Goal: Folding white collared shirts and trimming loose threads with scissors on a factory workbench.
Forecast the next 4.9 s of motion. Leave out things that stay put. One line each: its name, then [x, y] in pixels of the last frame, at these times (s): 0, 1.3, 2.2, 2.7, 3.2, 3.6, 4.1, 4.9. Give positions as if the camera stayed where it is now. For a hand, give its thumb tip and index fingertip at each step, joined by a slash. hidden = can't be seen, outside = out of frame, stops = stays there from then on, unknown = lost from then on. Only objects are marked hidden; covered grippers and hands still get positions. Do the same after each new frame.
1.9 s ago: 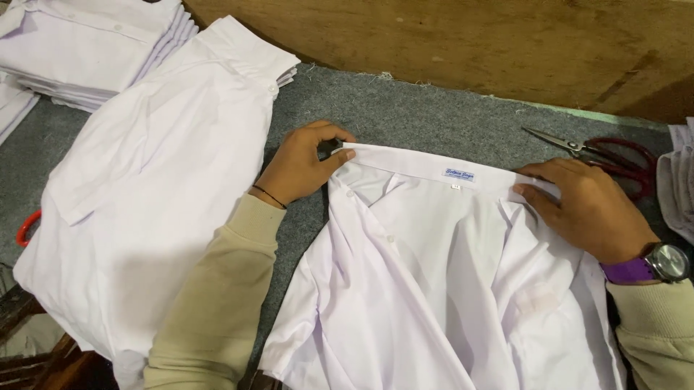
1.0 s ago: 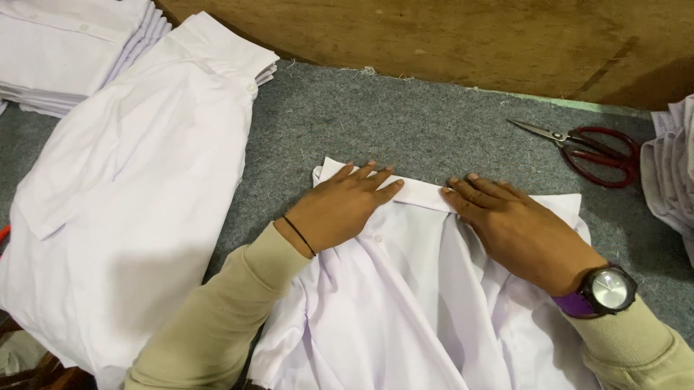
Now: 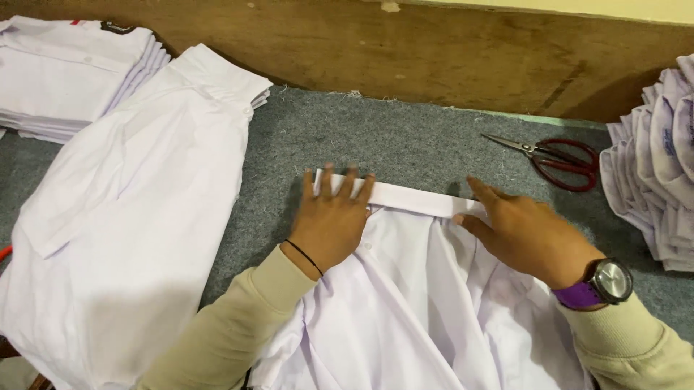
left hand: [360, 211]/[367, 178] [385, 234]/[402, 207] [384, 234]/[400, 207] [383, 234]/[399, 205] [383, 234]/[398, 205] [383, 232]/[399, 204] [383, 233]/[395, 211] [383, 234]/[388, 221]
right hand: [461, 223]/[468, 182] [512, 162]/[506, 160] [494, 95]/[501, 99] [469, 92]/[473, 87] [453, 109]/[456, 107] [376, 121]/[368, 102] [336, 115]/[350, 106] [304, 146]/[301, 119]

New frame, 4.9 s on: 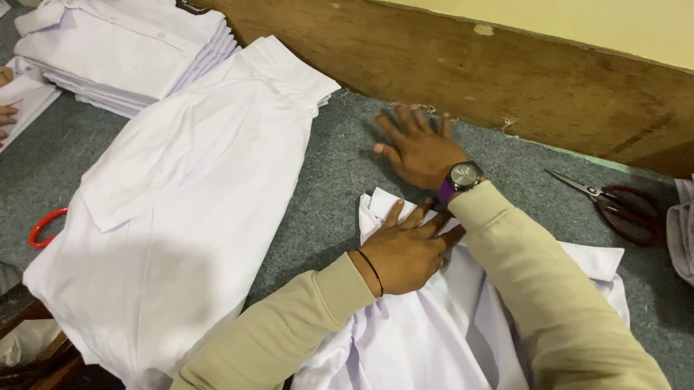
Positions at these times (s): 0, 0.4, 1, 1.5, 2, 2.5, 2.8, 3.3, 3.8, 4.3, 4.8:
white collared shirt with blue label: [458, 330] [458, 330] [458, 330] [462, 329] [459, 320] [465, 320] stops
left hand: [445, 258]/[446, 243] [447, 258]/[449, 239] [445, 258]/[461, 223] [417, 231]/[424, 195] [408, 188]/[409, 182] [404, 182]/[405, 177] [400, 177]/[401, 175] [396, 176]/[399, 166] [388, 184]/[392, 172] [390, 173]/[391, 172] [393, 178]/[390, 177]
right hand: [371, 153]/[369, 124] [389, 150]/[385, 119] [505, 275]/[502, 234] [568, 278]/[560, 243] [598, 252]/[598, 247] [611, 243]/[610, 242] [624, 247]/[619, 239] [661, 237]/[631, 232] [613, 251]/[611, 243] [610, 250]/[614, 251] [617, 249]/[616, 247]

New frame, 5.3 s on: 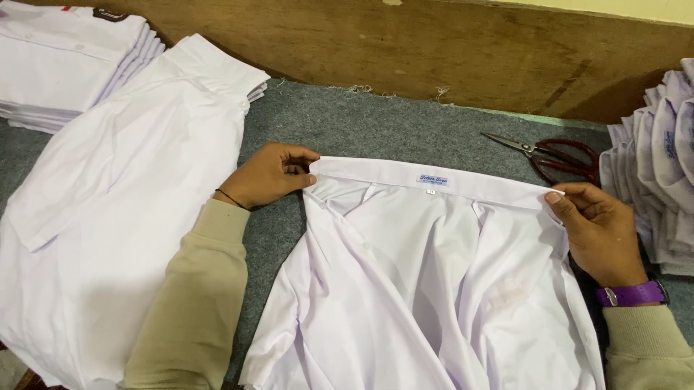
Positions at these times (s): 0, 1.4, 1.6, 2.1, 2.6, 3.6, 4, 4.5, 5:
left hand: [315, 180]/[323, 161] [325, 159]/[326, 159] [326, 166]/[326, 163] [333, 168]/[335, 167] [348, 175]/[348, 171] [396, 195]/[391, 189] [420, 201]/[414, 202] [428, 201]/[423, 205] [387, 171]/[373, 175]
right hand: [551, 197]/[550, 194] [545, 202]/[549, 195] [539, 207]/[543, 200] [537, 207]/[534, 198] [532, 206]/[528, 198] [484, 211]/[482, 201] [457, 215]/[453, 202] [453, 211]/[451, 208] [486, 193]/[494, 196]

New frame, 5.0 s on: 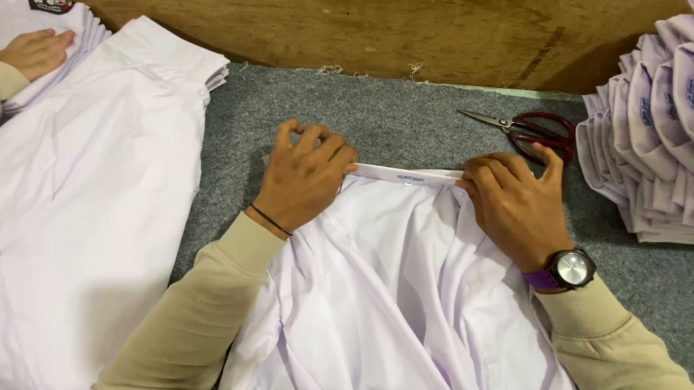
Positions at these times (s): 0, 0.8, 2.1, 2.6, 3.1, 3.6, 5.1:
left hand: [359, 158]/[345, 162] [308, 164]/[307, 160] [297, 163]/[299, 148] [306, 165]/[310, 152] [307, 159]/[298, 172] [307, 162]/[313, 166] [300, 157]/[312, 152]
right hand: [463, 173]/[471, 176] [512, 184]/[511, 170] [521, 177]/[524, 166] [512, 189]/[518, 175] [520, 177]/[513, 172] [516, 176]/[509, 176] [531, 172]/[524, 166]

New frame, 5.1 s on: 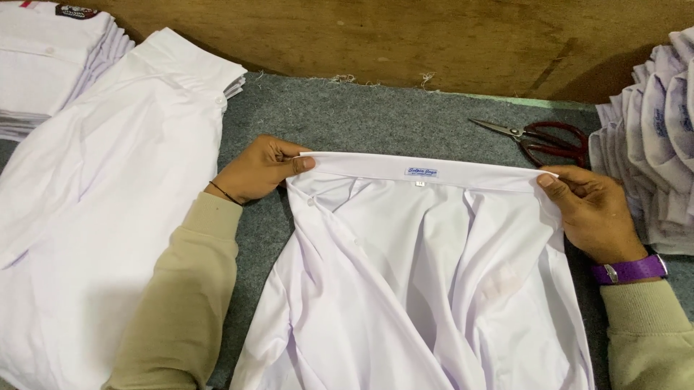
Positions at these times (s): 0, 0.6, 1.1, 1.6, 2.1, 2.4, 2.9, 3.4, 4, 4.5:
left hand: [313, 164]/[324, 159] [312, 156]/[323, 160] [308, 172]/[316, 156] [309, 158]/[316, 154] [307, 156]/[314, 150] [306, 152]/[312, 149] [307, 144]/[312, 142] [311, 152]/[314, 153] [314, 162]/[314, 151] [314, 161]/[315, 151]

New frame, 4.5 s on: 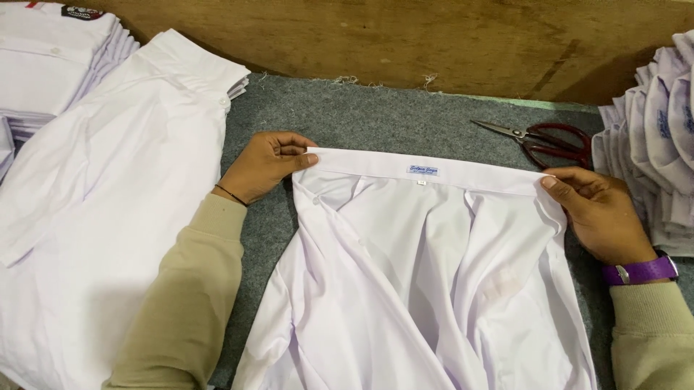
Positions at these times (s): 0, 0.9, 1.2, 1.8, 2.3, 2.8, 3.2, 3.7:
white collared shirt with blue label: [414, 281] [412, 279] [413, 281] [412, 279] [412, 283] [416, 300] [435, 320] [437, 347]
left hand: [316, 160]/[317, 151] [315, 158]/[319, 151] [316, 157]/[319, 151] [315, 153]/[319, 150] [381, 193]/[388, 157] [395, 231]/[394, 186] [359, 355]/[380, 310] outside
right hand: [544, 181]/[538, 179] [544, 181]/[537, 179] [544, 181]/[537, 178] [543, 181]/[537, 178] [482, 213]/[477, 177] [441, 241]/[438, 201] [531, 292]/[515, 255] [364, 162]/[365, 131]

